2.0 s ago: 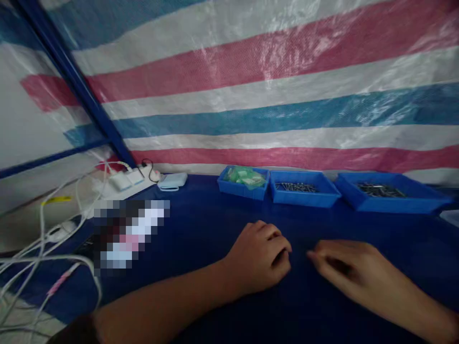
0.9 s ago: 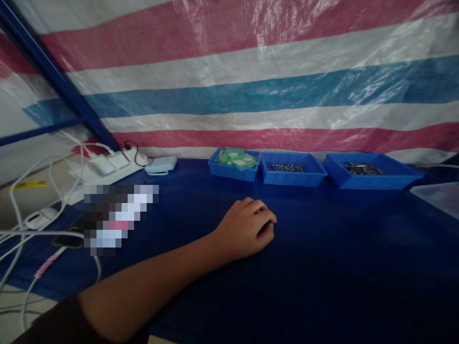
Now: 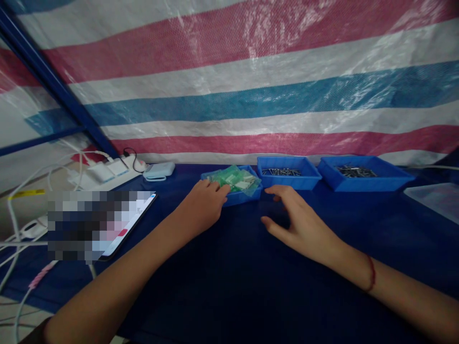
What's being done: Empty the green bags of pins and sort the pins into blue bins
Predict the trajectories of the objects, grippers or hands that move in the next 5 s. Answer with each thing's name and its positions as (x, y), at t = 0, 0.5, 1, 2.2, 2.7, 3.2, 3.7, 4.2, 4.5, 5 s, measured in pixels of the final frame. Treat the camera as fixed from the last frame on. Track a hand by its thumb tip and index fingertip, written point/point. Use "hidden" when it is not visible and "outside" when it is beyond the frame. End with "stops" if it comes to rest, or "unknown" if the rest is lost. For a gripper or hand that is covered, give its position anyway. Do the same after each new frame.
blue plastic bin: (232, 189) (235, 211) (288, 215) (358, 207) (383, 174) (217, 166) (234, 169) stops
bunch of green plastic bags: (232, 180) (242, 203) (286, 203) (301, 239) (309, 244) (309, 244) (309, 244) (309, 244) (303, 244) (298, 229)
left hand: (225, 199)/(226, 198) (255, 235)/(249, 195) (272, 209)/(278, 199) (280, 240)/(283, 213) (312, 221)/(307, 203) (205, 174)/(211, 170) (224, 179)/(233, 170) (273, 212)/(276, 194) (291, 275)/(288, 209) (288, 250)/(290, 223)
right hand: (267, 218)/(265, 194) (259, 233)/(260, 186) (311, 234)/(316, 176) (332, 222)/(335, 151) (375, 238)/outside (309, 240)/(297, 192) (310, 188)/(306, 174) (345, 230)/(323, 204) (365, 338)/(309, 229) (309, 231)/(303, 216)

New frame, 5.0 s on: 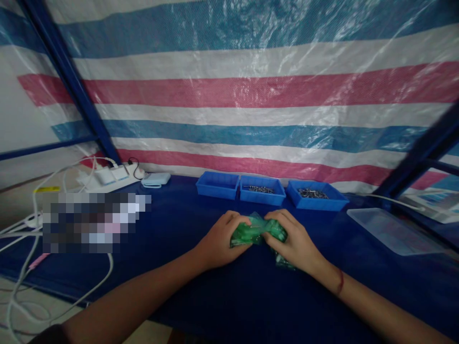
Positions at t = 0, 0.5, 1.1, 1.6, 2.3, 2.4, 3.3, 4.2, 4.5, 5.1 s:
blue plastic bin: (262, 190) (262, 190) (262, 190) (261, 191) (343, 213) (345, 227) hidden (284, 209) (259, 206) (247, 199)
bunch of green plastic bags: (260, 232) (256, 232) (255, 234) (262, 237) (254, 242) (254, 243) (263, 246) (263, 251) stops
bunch of short metal pins: (259, 189) (259, 189) (259, 189) (259, 188) (330, 207) (332, 219) hidden (272, 218) (255, 214) hidden
left hand: (248, 244)/(251, 225) (248, 238)/(245, 200) (245, 226)/(246, 206) (247, 231)/(250, 214) (311, 331)/(317, 269) (323, 335)/(320, 267) (238, 219)/(252, 212) (262, 268)/(255, 213) (261, 265)/(249, 207) (262, 263)/(256, 228)
right hand: (264, 231)/(261, 220) (270, 217)/(262, 206) (270, 212)/(265, 208) (274, 198)/(277, 196) (377, 228)/(381, 224) (388, 240)/(390, 237) unknown

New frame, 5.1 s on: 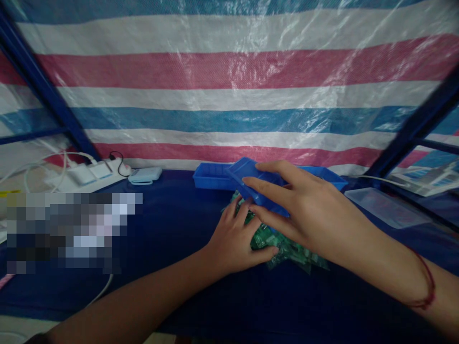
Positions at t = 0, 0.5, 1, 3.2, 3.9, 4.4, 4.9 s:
blue plastic bin: (260, 185) (268, 189) (288, 194) (267, 177) (267, 175) (257, 178) (257, 178)
left hand: (277, 252)/(265, 217) (277, 250)/(268, 218) (285, 259)/(280, 221) unknown
right hand: (258, 204)/(244, 181) (268, 202)/(256, 176) (287, 205)/(273, 179) (283, 181)/(279, 181) (286, 180)/(281, 180) (340, 168)/(348, 163) (346, 165)/(346, 162)

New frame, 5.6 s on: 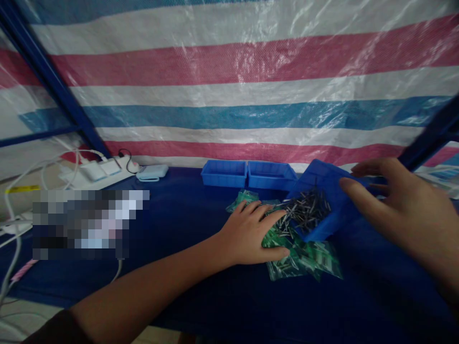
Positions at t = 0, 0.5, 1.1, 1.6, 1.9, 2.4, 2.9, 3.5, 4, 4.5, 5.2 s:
blue plastic bin: (319, 201) (306, 202) (283, 197) (273, 194) (266, 187) (277, 187) (310, 186) (355, 164) (321, 179) stops
bunch of green plastic bags: (290, 248) (290, 248) (290, 248) (290, 248) (290, 248) (290, 248) (290, 248) (290, 248) (290, 248) (290, 248) (276, 244)
bunch of long metal pins: (305, 211) (290, 217) (282, 228) (287, 234) (290, 238) (295, 244) (295, 244) (295, 244) (295, 244) (295, 244) (268, 212)
left hand: (290, 256)/(286, 213) (288, 251)/(290, 219) (288, 248)/(288, 228) (287, 249)/(284, 225) (288, 248)/(288, 224) (292, 241)/(298, 228) (291, 239)/(301, 228) (330, 308)/(327, 296) (329, 275)/(321, 270) (295, 217)/(300, 215) (271, 221)/(269, 210)
right hand: (342, 184)/(350, 173) (316, 180)/(317, 168) (279, 192)/(281, 175) (273, 199)/(269, 184) (281, 200)/(267, 191) (287, 201)/(275, 189) (306, 183)/(305, 165) (395, 150)/(389, 156) (342, 179)/(345, 176) (343, 161)/(335, 155) (273, 218)/(267, 208)

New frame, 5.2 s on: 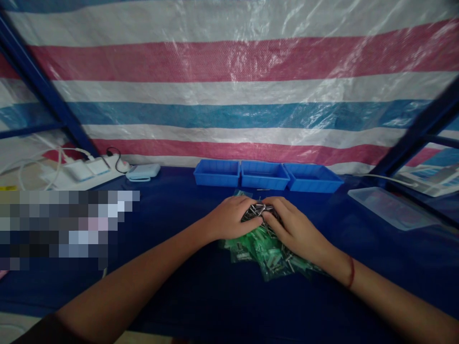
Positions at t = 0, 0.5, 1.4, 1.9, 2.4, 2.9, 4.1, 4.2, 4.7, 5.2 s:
bunch of green plastic bags: (267, 245) (268, 246) (258, 239) (264, 225) (267, 227) (273, 226) (271, 230) stops
bunch of long metal pins: (260, 212) (270, 220) (291, 217) stops
small green bag of pins: hidden hidden hidden hidden hidden hidden (266, 214) (263, 212) (263, 216) (229, 163)
left hand: (262, 221)/(261, 211) (254, 209)/(256, 195) (244, 217)/(247, 202) (240, 236)/(249, 198) (245, 219)/(246, 203) (257, 217)/(253, 196) (261, 210)/(265, 201) (268, 218)/(268, 219) (247, 213)/(267, 204) (231, 165)/(226, 159)
right hand: (264, 218)/(259, 208) (266, 202)/(264, 188) (254, 261)/(242, 226) (269, 212)/(265, 200) (275, 201)/(271, 194) (274, 202)/(270, 193) (285, 220)/(275, 219) (283, 220)/(272, 217) (275, 212)/(267, 201) (290, 195)/(295, 175)

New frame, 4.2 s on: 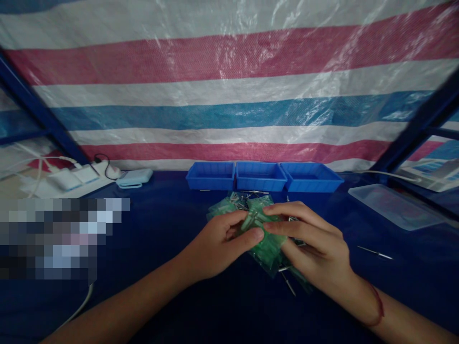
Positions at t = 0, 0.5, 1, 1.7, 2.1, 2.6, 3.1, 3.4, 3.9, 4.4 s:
small green bag of pins: (257, 220) (257, 223) (222, 165) (214, 175) (214, 175) (214, 175) (214, 175) (214, 175) hidden hidden
small green bag of pins: hidden hidden hidden (225, 207) (259, 223) (264, 228) (261, 219) (256, 214) (213, 159) (209, 176)
left hand: (261, 227)/(263, 227) (239, 221)/(260, 211) (223, 167)/(218, 160) (232, 207)/(226, 205) (258, 218)/(244, 219) (263, 217)/(258, 232) (247, 219)/(255, 218) (241, 211)/(252, 196) (211, 160)/(210, 160) (235, 213)/(230, 206)
right hand: (278, 229)/(265, 228) (268, 221)/(261, 207) (286, 201)/(291, 178) (275, 213)/(273, 222) (256, 234)/(256, 230) (277, 225)/(263, 222) (275, 210)/(259, 206) (268, 217)/(269, 213) (270, 227)/(266, 205) (268, 226)/(265, 206)

